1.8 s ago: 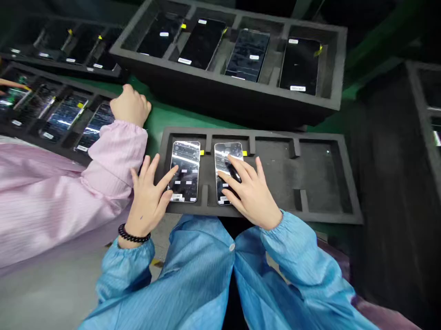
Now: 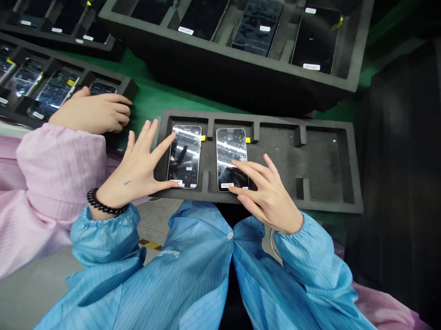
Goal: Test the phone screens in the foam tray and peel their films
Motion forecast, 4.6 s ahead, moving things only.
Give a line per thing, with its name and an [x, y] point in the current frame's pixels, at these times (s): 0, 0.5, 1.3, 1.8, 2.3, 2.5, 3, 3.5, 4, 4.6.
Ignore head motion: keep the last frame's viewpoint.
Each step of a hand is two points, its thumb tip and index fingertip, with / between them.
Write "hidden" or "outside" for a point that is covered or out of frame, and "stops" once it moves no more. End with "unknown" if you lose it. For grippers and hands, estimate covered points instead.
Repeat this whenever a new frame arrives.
left hand: [182, 182]/[175, 133] [191, 171]/[185, 128] [192, 175]/[196, 157] [190, 168]/[191, 138] [197, 181]/[191, 140] [187, 175]/[192, 156] [189, 171]/[198, 152] [187, 140]/[194, 128] [195, 144]/[202, 132] [176, 140]/[180, 130]
right hand: [240, 194]/[229, 191] [248, 192]/[237, 191] [253, 185]/[242, 179] [243, 195]/[232, 192] [253, 190]/[239, 184] [266, 188]/[249, 181] [269, 186]/[253, 179] [234, 139]/[230, 136] [220, 144]/[215, 134] [244, 140]/[239, 133]

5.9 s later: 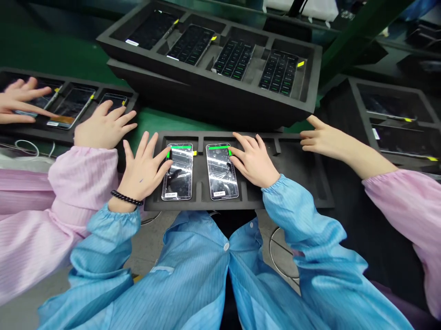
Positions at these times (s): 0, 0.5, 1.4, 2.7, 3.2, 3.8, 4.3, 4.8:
left hand: [172, 160]/[173, 150] [169, 186]/[169, 170] [167, 186]/[168, 171] [144, 212]/[164, 202] [160, 211]/[182, 203] [179, 218]/[196, 201] [157, 217]/[177, 198] [181, 167]/[190, 149]
right hand: [230, 156]/[228, 151] [234, 177]/[230, 172] [237, 186]/[232, 180] [245, 201]/[234, 197] [237, 202]/[228, 197] [214, 208]/[207, 199] [242, 199]/[235, 200] [220, 159]/[216, 155]

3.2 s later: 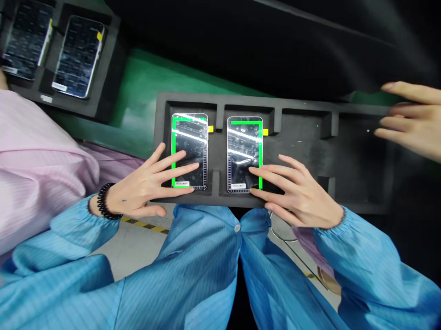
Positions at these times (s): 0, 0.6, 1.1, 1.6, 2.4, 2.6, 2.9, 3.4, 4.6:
left hand: [168, 212]/[194, 193] [191, 220]/[211, 192] [164, 216]/[189, 190] [193, 154]/[206, 124] [206, 146]/[209, 126] [206, 143]/[211, 124] [207, 140]/[212, 122] [199, 183]/[208, 160] [200, 138]/[211, 117]
right hand: [265, 202]/[252, 192] [235, 206]/[225, 191] [274, 200]/[261, 196] [249, 143]/[241, 134] [234, 138]/[230, 133] [234, 136]/[229, 132] [235, 136]/[230, 129] [231, 178]/[227, 170] [237, 132]/[230, 120]

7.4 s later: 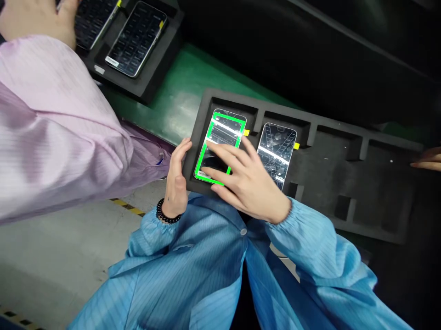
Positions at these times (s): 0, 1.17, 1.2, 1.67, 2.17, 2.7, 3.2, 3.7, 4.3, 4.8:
left hand: [177, 181]/[190, 144] [174, 181]/[188, 143] [174, 182]/[187, 143] [174, 181]/[188, 142] [176, 165]/[187, 125] [191, 156]/[197, 121] stops
right hand: [210, 186]/[204, 173] [205, 166]/[187, 133] [206, 167]/[188, 136] [206, 180]/[201, 170] [298, 147]/[286, 141] [299, 148]/[286, 143] [275, 180]/[264, 171] [273, 200]/[253, 187] [270, 139]/[264, 129] [280, 182]/[268, 172]

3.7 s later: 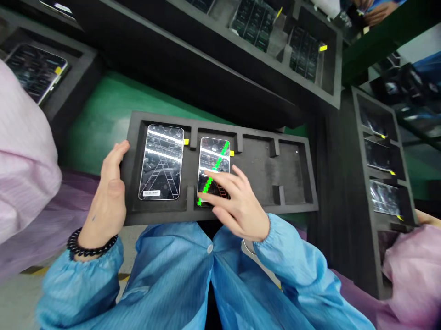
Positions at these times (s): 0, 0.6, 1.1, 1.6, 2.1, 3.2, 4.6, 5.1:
right hand: [215, 207]/[200, 199] [206, 152]/[202, 143] [222, 188]/[214, 181] [230, 207]/[230, 214] [197, 150]/[192, 142] [150, 194]/[152, 182] [162, 182]/[165, 169] [174, 202]/[180, 205]

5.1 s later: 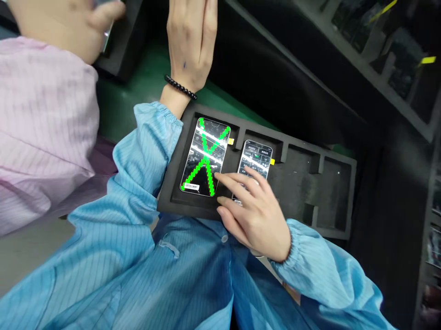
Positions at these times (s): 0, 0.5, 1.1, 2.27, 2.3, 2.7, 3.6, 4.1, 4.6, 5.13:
left hand: [206, 1]/outside [208, 138]/[242, 88] [223, 159]/[224, 134] [178, 227]/[181, 184] [178, 227]/[183, 184] [181, 224]/[186, 183] [180, 227]/[187, 187] [186, 225]/[185, 173] [167, 229]/[174, 183] [169, 227]/[164, 191]
right hand: [222, 206]/[220, 207] [299, 182]/[287, 168] [287, 177]/[284, 159] [244, 227]/[239, 204] [244, 227]/[239, 205] [243, 225]/[239, 202] [244, 227]/[239, 205] [248, 229]/[241, 206] [256, 230]/[249, 203] [256, 231]/[253, 204]

